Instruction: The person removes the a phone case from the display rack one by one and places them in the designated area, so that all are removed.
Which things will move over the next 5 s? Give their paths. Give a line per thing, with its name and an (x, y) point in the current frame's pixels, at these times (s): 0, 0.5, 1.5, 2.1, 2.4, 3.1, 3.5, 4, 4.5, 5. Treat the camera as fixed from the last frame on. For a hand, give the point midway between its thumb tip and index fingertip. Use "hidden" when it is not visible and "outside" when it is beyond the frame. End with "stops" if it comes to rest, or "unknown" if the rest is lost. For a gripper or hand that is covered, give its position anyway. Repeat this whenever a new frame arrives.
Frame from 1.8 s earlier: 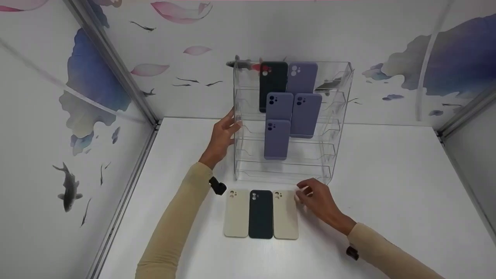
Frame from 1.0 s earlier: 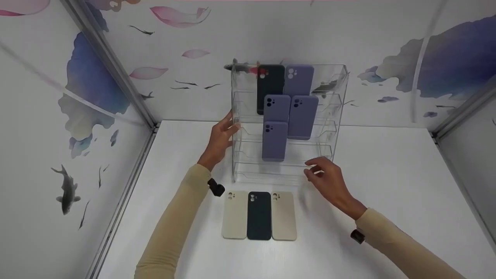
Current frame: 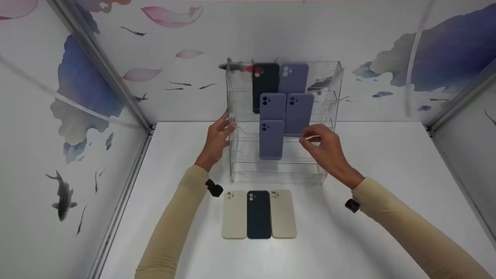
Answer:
purple phone case: (271, 139) (271, 139) (271, 139) (272, 140) (273, 139) (288, 145) (302, 157) (313, 161) (316, 166) (318, 178)
right hand: (304, 138) (300, 129) (284, 125) (285, 129) (288, 130) (305, 137) (319, 146) (329, 151) (333, 156) (332, 166)

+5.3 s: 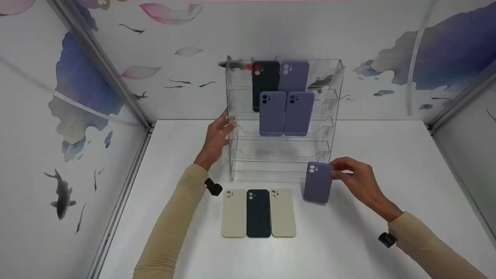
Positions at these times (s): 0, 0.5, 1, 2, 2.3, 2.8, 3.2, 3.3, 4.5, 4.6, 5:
purple phone case: (318, 183) (319, 187) (316, 196) (307, 210) (307, 211) (306, 215) (305, 215) (305, 215) (296, 215) stops
cream phone case: (234, 213) (234, 213) (234, 213) (234, 213) (234, 213) (233, 213) (233, 213) (232, 213) (224, 213) stops
dark green phone case: (258, 213) (258, 213) (258, 213) (258, 213) (258, 213) (257, 213) (257, 213) (257, 213) (248, 213) stops
cream phone case: (283, 212) (283, 212) (283, 212) (283, 212) (283, 212) (282, 214) (281, 213) (281, 213) (272, 213) stops
right hand: (333, 169) (333, 173) (329, 179) (319, 190) (317, 192) (316, 196) (315, 195) (314, 194) (306, 194) (306, 193) (312, 183)

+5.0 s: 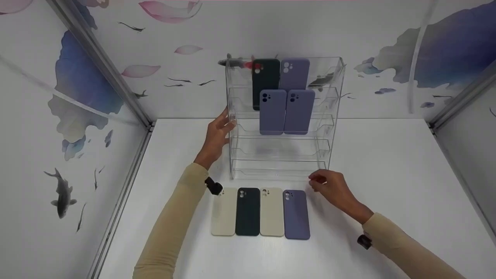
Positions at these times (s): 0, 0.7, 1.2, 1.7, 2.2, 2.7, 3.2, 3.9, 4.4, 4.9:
right hand: (312, 182) (326, 157) (328, 141) (329, 122) (323, 111) (321, 103) (319, 100) (316, 100) (316, 102) (321, 100)

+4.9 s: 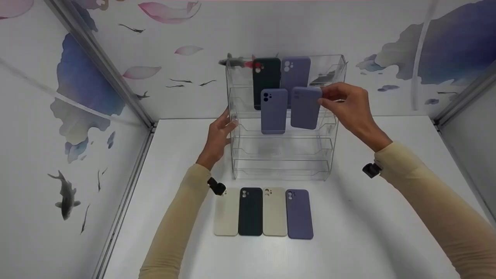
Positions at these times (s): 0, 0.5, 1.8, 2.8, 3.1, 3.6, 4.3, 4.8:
purple phone case: (305, 108) (312, 116) (321, 154) (329, 172) (331, 176) (333, 186) (331, 197) (328, 209)
right hand: (322, 99) (330, 106) (336, 145) (345, 162) (348, 166) (348, 175) (345, 182) (341, 191)

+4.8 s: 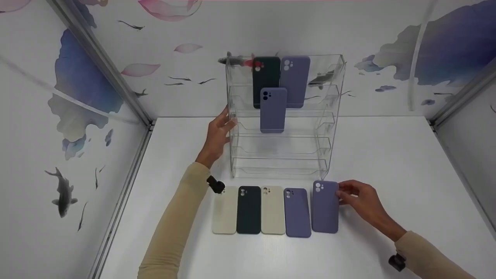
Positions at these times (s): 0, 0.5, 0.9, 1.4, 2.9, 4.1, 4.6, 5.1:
right hand: (339, 190) (337, 192) (335, 194) (332, 194) (341, 150) (330, 127) (324, 119) (322, 113)

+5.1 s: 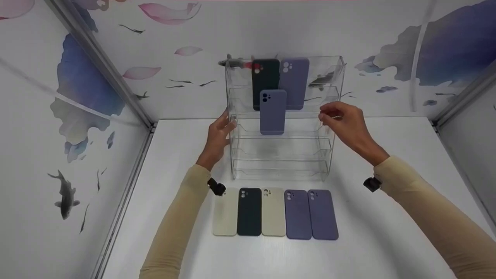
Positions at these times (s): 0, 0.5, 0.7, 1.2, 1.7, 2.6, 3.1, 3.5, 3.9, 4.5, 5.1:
purple phone case: (273, 112) (273, 112) (273, 112) (273, 112) (273, 112) (272, 113) (273, 113) (284, 111) (299, 117) (309, 130) (316, 142)
right hand: (322, 115) (318, 110) (315, 109) (306, 106) (296, 103) (289, 102) (288, 105) (300, 103) (315, 109) (326, 123) (333, 135)

